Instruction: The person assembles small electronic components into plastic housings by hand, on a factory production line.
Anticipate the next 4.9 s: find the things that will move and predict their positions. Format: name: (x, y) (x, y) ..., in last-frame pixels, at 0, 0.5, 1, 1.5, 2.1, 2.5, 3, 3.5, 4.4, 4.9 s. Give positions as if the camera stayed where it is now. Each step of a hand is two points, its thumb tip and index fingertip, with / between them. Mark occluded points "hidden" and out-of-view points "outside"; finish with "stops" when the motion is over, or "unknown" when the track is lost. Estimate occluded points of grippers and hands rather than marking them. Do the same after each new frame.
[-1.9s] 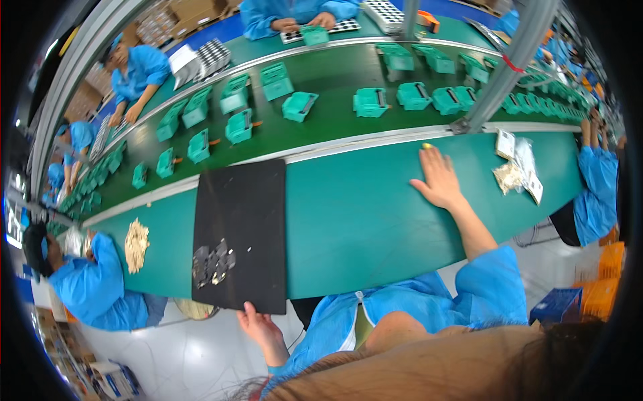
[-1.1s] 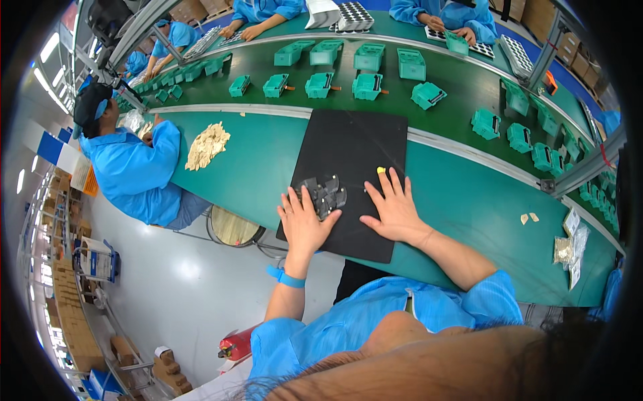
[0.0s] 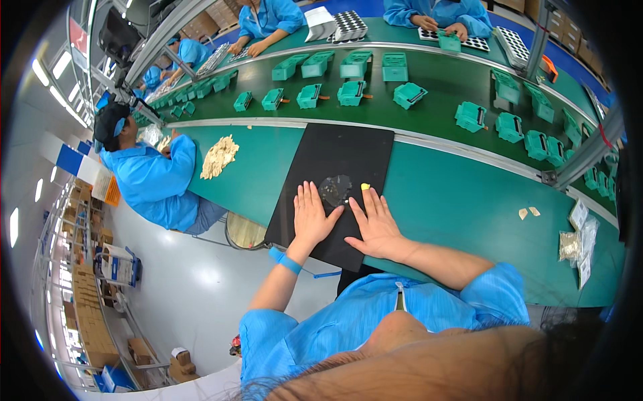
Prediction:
black foam mat: (335, 192) (335, 177) stops
pile of dark gray adhesive pieces: (336, 189) (358, 165) (343, 179) (331, 170) stops
bunch of beige-backed adhesive pieces: hidden hidden (368, 168) (369, 175) (459, 185) (463, 198) stops
green plastic housing: (509, 127) (509, 127) (509, 127) (509, 127) (509, 127) (509, 127) (478, 176) (457, 236) (449, 251) (449, 251)
left hand: (340, 209)/(310, 184) (351, 189)/(319, 161) (341, 213)/(317, 188) (389, 254)/(384, 219) (339, 242)/(343, 217) (447, 233)/(452, 198) (469, 217)/(467, 171) (460, 248)/(469, 202) (458, 189)/(457, 177) (463, 195)/(464, 192)
right hand: (349, 238)/(353, 200) (377, 210)/(380, 180) (375, 172)/(359, 150) (373, 175)/(367, 164) (464, 182)/(465, 171) (502, 156)/(507, 142) (486, 194)/(484, 185) (469, 192)/(469, 182) (473, 186)/(475, 184) (468, 193)/(471, 184)

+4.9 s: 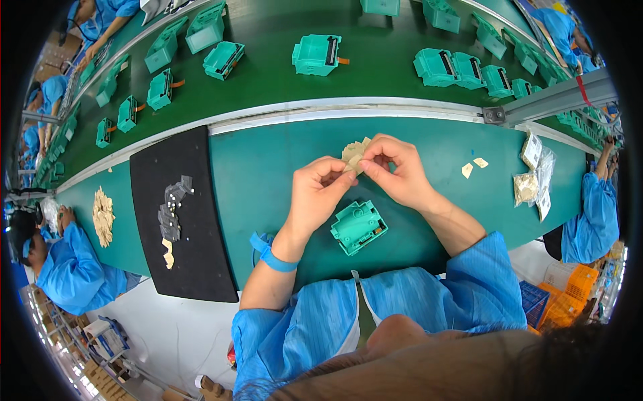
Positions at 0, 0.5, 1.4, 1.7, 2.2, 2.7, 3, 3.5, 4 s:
black adhesive flex component: (355, 166) (357, 170) (379, 177) (383, 179) stops
left hand: (353, 175)/(354, 171) (351, 177)/(355, 173) (373, 184)/(375, 177) (375, 192)/(377, 186) (380, 199)/(382, 193) (381, 197)/(380, 191) (380, 195)/(380, 190) (382, 192)/(385, 185) (384, 188)/(384, 190)
right hand: (358, 174)/(361, 161) (372, 185)/(371, 177) (388, 182)/(396, 178) (383, 195)/(387, 191) (385, 197)/(390, 192) (385, 195)/(388, 190) (383, 191)/(388, 189) (392, 189)/(395, 185) (392, 191)/(395, 190)

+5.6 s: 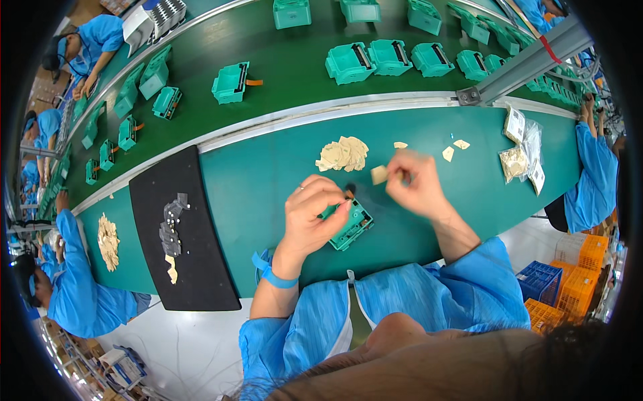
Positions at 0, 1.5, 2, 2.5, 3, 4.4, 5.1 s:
green plastic housing: (348, 224) (361, 213) (361, 211) (361, 211) (353, 210) (357, 220) (322, 178)
black adhesive flex component: (349, 191) (367, 192) (367, 191) (368, 189) (366, 193) (366, 209) (315, 169)
beige backing paper: (379, 174) (400, 155) stops
left hand: (346, 202)/(343, 201) (362, 227)/(350, 207) (364, 227)/(353, 205) (364, 226)/(352, 203) (354, 233)/(355, 210) (358, 241)/(349, 234) (326, 195)/(299, 170)
right hand: (388, 177)/(391, 179) (364, 198)/(371, 197) (363, 198)/(371, 197) (363, 196)/(368, 193) (369, 200)/(367, 191) (365, 215)/(371, 210) (382, 198)/(383, 183)

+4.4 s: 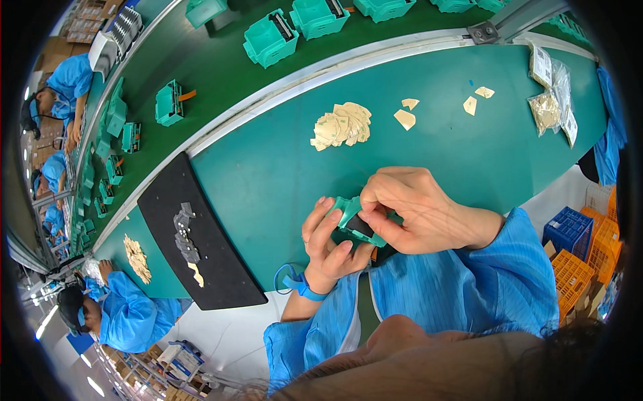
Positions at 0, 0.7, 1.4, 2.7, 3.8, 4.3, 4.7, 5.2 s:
green plastic housing: (359, 222) (306, 179) (198, 78) (189, 89) stops
green plastic housing: (320, 15) (320, 15) (302, 19) (378, 191) stops
black adhesive flex component: (360, 226) (292, 175) (185, 76) (174, 88) stops
black adhesive flex component: hidden hidden hidden (331, 139) (344, 141) (373, 145) (378, 135) (372, 130)
left hand: (372, 228)/(351, 240) (323, 187)/(279, 173) (226, 86)/(185, 87) (333, 160)/(318, 136) (346, 152)/(346, 146) (360, 151)/(360, 147) (367, 147)/(367, 138) (373, 149)/(368, 140)
right hand: (369, 212)/(375, 208) (391, 183)/(387, 167) (328, 43)/(323, 33) (349, 137)/(340, 123) (367, 146)/(361, 138) (397, 122)/(398, 121) (405, 132)/(403, 122) (381, 147)/(385, 138)

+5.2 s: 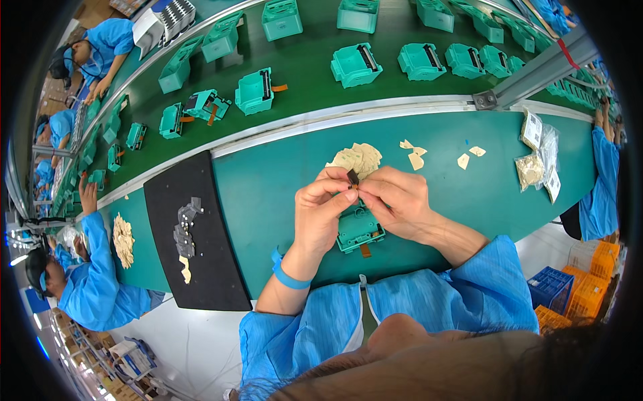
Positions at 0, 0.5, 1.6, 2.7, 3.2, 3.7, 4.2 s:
green plastic housing: (360, 228) (360, 228) (371, 224) (382, 230) (381, 230) (372, 239) (371, 240)
black adhesive flex component: (354, 178) (357, 182) (388, 187) (383, 189) (384, 191) (405, 203) (409, 202)
left hand: (352, 195)/(349, 187) (355, 197)/(351, 191) (366, 225)/(367, 200) (383, 234)/(374, 212) (383, 234)/(376, 210) (381, 249)/(372, 229) (379, 261)/(366, 241)
right hand: (360, 194)/(363, 187) (363, 195)/(364, 190) (392, 199)/(398, 195) (387, 206)/(396, 203) (387, 201)/(394, 201) (386, 221)/(389, 215) (387, 227)/(397, 219)

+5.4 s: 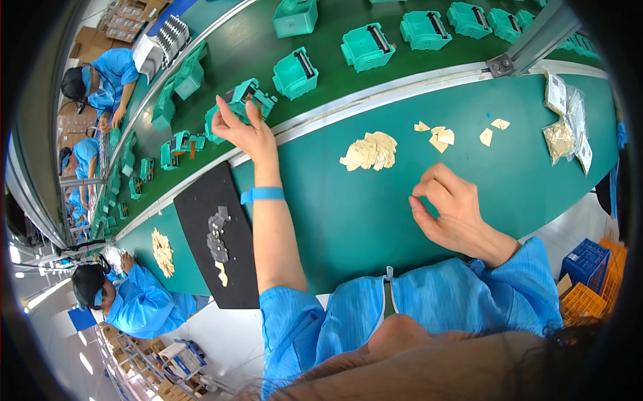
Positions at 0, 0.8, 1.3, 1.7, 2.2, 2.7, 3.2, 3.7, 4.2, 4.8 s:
green plastic housing: (367, 47) (373, 195) (385, 223) stops
black adhesive flex component: (240, 92) (227, 103) stops
black adhesive flex component: hidden hidden hidden (371, 161) (370, 169) (380, 174) (384, 173) (393, 167) (393, 164) (390, 185)
left hand: (251, 102)/(221, 95) (371, 201)/(350, 169) (387, 222)/(366, 172) (357, 171)/(350, 155) (365, 172)/(363, 170) (375, 179)/(376, 172) (377, 187)/(381, 184) (386, 179)/(385, 168) (386, 178)/(385, 170) (395, 198)/(391, 190)
right hand: (418, 198)/(422, 193) (377, 187)/(370, 181) (370, 159)/(360, 147) (377, 160)/(376, 157) (382, 153)/(383, 150) (383, 172)/(384, 169) (402, 189)/(399, 182) (460, 134)/(456, 127) (401, 176)/(406, 169) (402, 194)/(401, 189)

